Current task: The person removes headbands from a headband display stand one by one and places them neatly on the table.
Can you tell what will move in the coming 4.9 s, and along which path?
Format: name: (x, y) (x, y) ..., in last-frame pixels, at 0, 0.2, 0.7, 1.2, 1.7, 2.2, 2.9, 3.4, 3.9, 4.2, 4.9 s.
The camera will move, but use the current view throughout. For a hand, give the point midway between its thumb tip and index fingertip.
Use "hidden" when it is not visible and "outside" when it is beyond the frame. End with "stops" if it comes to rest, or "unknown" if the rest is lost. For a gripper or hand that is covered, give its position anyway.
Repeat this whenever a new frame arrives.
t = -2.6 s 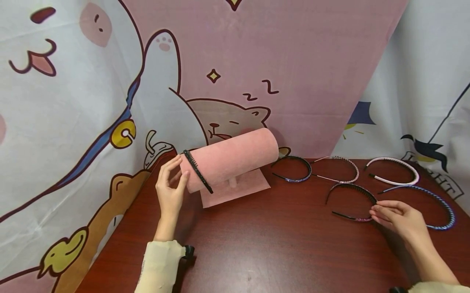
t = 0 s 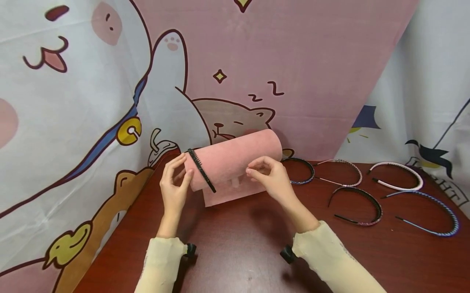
black toothed headband: (201, 169) (201, 169) (201, 169) (198, 163) (210, 164) (219, 163) (233, 159) (255, 150) (275, 145) (285, 143) (308, 140)
right hand: (253, 169) (241, 165) (208, 161) (201, 159) (219, 164) (232, 165) (249, 165) (272, 160) (292, 159) (304, 158) (331, 155)

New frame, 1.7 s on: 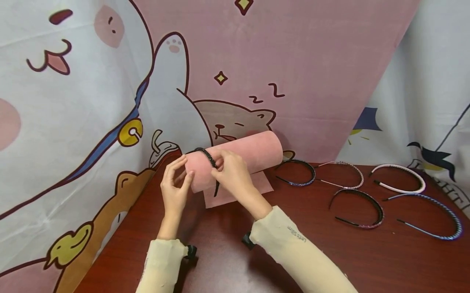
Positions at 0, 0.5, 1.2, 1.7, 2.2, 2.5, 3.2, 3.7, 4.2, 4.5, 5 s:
black toothed headband: (210, 165) (219, 165) (234, 160) (256, 151) (276, 146) (286, 145) (308, 142) (318, 161) (312, 186) (308, 200) hidden
right hand: (219, 166) (233, 167) (250, 167) (272, 162) (292, 161) (304, 160) (331, 157) (344, 175) (338, 198) (334, 209) unknown

